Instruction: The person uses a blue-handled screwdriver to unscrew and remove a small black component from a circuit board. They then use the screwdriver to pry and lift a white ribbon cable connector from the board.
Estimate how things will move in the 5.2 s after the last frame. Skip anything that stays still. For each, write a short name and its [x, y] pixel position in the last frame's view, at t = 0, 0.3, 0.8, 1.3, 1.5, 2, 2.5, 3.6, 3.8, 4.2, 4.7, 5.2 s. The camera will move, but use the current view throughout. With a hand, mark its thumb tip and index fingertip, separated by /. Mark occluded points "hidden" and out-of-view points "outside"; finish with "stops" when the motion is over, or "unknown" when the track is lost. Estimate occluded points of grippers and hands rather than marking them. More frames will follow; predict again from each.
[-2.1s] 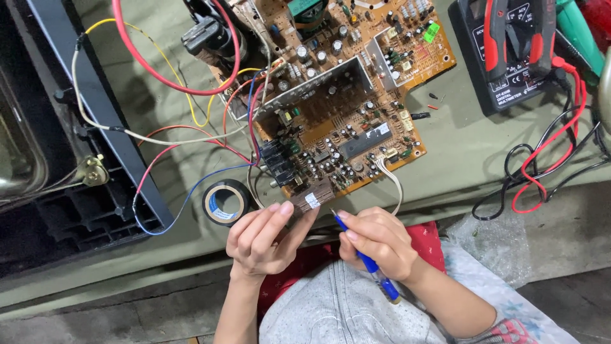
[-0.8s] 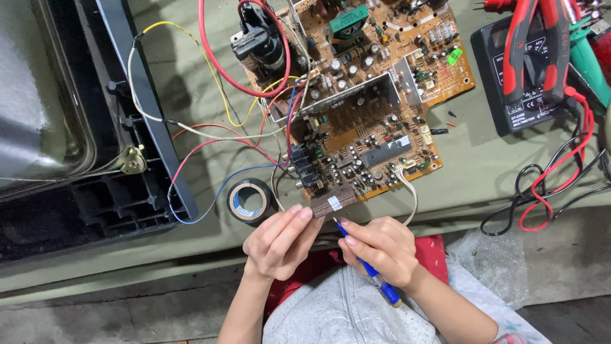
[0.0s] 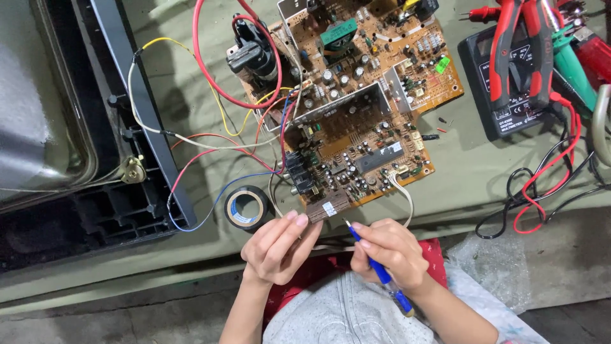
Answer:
blue-handled tester screwdriver: [380, 270] [396, 261] [401, 256] [393, 254] [391, 253] [407, 261] [405, 252] [407, 251] [400, 251] [384, 239] [375, 238] [382, 237]
left hand: [316, 219]/[318, 226] [325, 251]/[330, 228] [355, 245]/[353, 209] [354, 232]/[352, 206] [354, 230]/[351, 205] [351, 234]/[351, 211] [343, 224]/[345, 209] [328, 210]/[333, 201] [326, 209]/[332, 199] [323, 208]/[329, 196] [319, 209]/[325, 197] [318, 207]/[321, 198]
right hand: [358, 244]/[361, 242] [372, 230]/[379, 230] [376, 227]/[386, 228] [372, 224]/[380, 227] [369, 223]/[378, 226] [380, 230]/[389, 231] [382, 220]/[391, 224] [382, 223]/[390, 223] [374, 220]/[384, 223] [361, 205]/[373, 212] [355, 204]/[366, 212] [357, 206]/[368, 213]

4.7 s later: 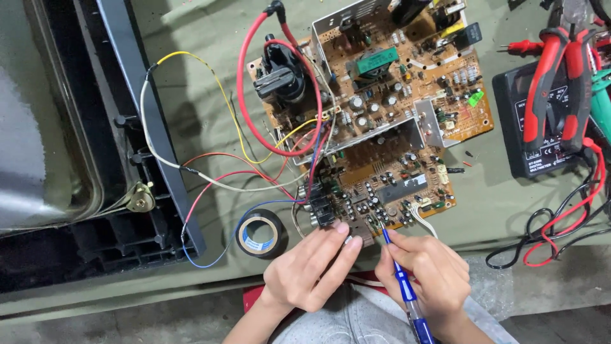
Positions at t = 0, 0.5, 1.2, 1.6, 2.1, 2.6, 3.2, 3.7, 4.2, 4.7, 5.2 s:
blue-handled tester screwdriver: [405, 286] [412, 286] [425, 281] [407, 276] [405, 261] [394, 223] [454, 266] [415, 269] [408, 269] stops
left hand: [346, 252]/[354, 241] [344, 247]/[350, 241] [346, 253]/[349, 242] [342, 250]/[344, 242] [341, 253]/[343, 243] [343, 250]/[346, 242] [341, 253]/[345, 241] [344, 250]/[347, 240] [343, 253]/[347, 241] [344, 251]/[346, 240] [350, 244]/[345, 227]
right hand: [383, 247]/[394, 256] [385, 249]/[397, 257] [384, 248]/[390, 243] [374, 245]/[377, 236] [374, 246]/[369, 229] [368, 226]/[369, 221] [408, 233]/[423, 239] [394, 250]/[402, 247] [384, 245]/[394, 244] [379, 240]/[387, 242] [379, 241]/[388, 240]

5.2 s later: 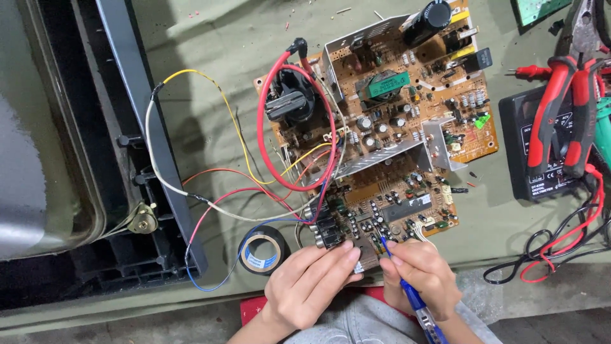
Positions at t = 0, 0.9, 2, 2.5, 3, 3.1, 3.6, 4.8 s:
blue-handled tester screwdriver: [411, 294] [413, 294] [419, 297] [420, 297] [424, 298] [424, 298] [435, 304] [441, 275]
left hand: [356, 269]/[353, 252] [358, 272]/[357, 256] [360, 272]/[356, 256] [360, 271]/[357, 256] [361, 271]/[360, 255] [362, 271]/[360, 255] [363, 273]/[361, 258] [340, 285]/[343, 265]
right hand: [384, 264]/[393, 263] [382, 259]/[392, 257] [388, 268]/[394, 265] [387, 267]/[396, 265] [390, 268]/[399, 261] [390, 268]/[399, 262] [400, 273]/[408, 269] [396, 261]/[398, 254]

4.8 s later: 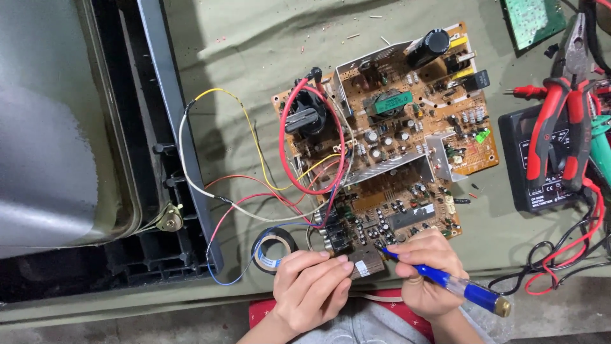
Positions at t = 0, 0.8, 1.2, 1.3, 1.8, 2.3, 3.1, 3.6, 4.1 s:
blue-handled tester screwdriver: [440, 278] [430, 263] [422, 266] [437, 272] [475, 293] outside [430, 280] [429, 273] [429, 269]
left hand: [346, 283]/[349, 265] [350, 281]/[352, 266] [350, 283]/[352, 267] [350, 284]/[352, 266] [348, 286]/[350, 271] outside/[368, 331] [326, 297]/[333, 289] [337, 260]/[341, 253] [337, 260]/[341, 253]
right hand: [398, 264]/[400, 258] [390, 255]/[393, 249] [381, 256]/[388, 250] [388, 260]/[392, 249] [420, 277]/[418, 267] outside [386, 272]/[391, 266] [381, 264]/[388, 256] [381, 261]/[387, 254]

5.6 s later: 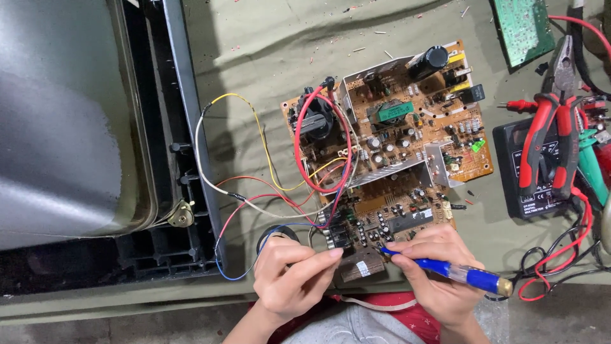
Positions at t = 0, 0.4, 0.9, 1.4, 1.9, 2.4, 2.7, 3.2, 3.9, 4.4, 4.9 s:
blue-handled tester screwdriver: [442, 269] [423, 259] [403, 250] [400, 254] [396, 255] [396, 257] [393, 259] [391, 255] [402, 257] [398, 257] [395, 252]
left hand: [335, 255]/[335, 251] [341, 279]/[340, 269] [356, 284]/[350, 271] [355, 281]/[351, 271] stops
right hand: [395, 253]/[401, 255] [373, 246]/[389, 246] [361, 233]/[371, 236] [360, 238]/[371, 242] [358, 239]/[372, 244] [357, 240]/[371, 244] [354, 241]/[366, 245] [352, 239]/[364, 243] [364, 241]/[370, 244] [359, 241]/[370, 244] [356, 239]/[369, 241]

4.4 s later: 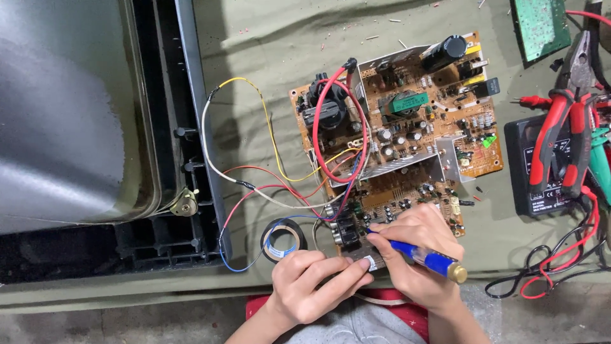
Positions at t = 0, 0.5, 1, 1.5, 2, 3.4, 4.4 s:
blue-handled tester screwdriver: [411, 251] [408, 246] [407, 253] [404, 249] [429, 262] [446, 258] [432, 270]
right hand: [370, 234]/[381, 238] [367, 232]/[381, 234] [364, 240]/[376, 240] [363, 238]/[376, 236] [381, 242]/[392, 244] [429, 267]/[406, 245] [408, 274]/[403, 258]

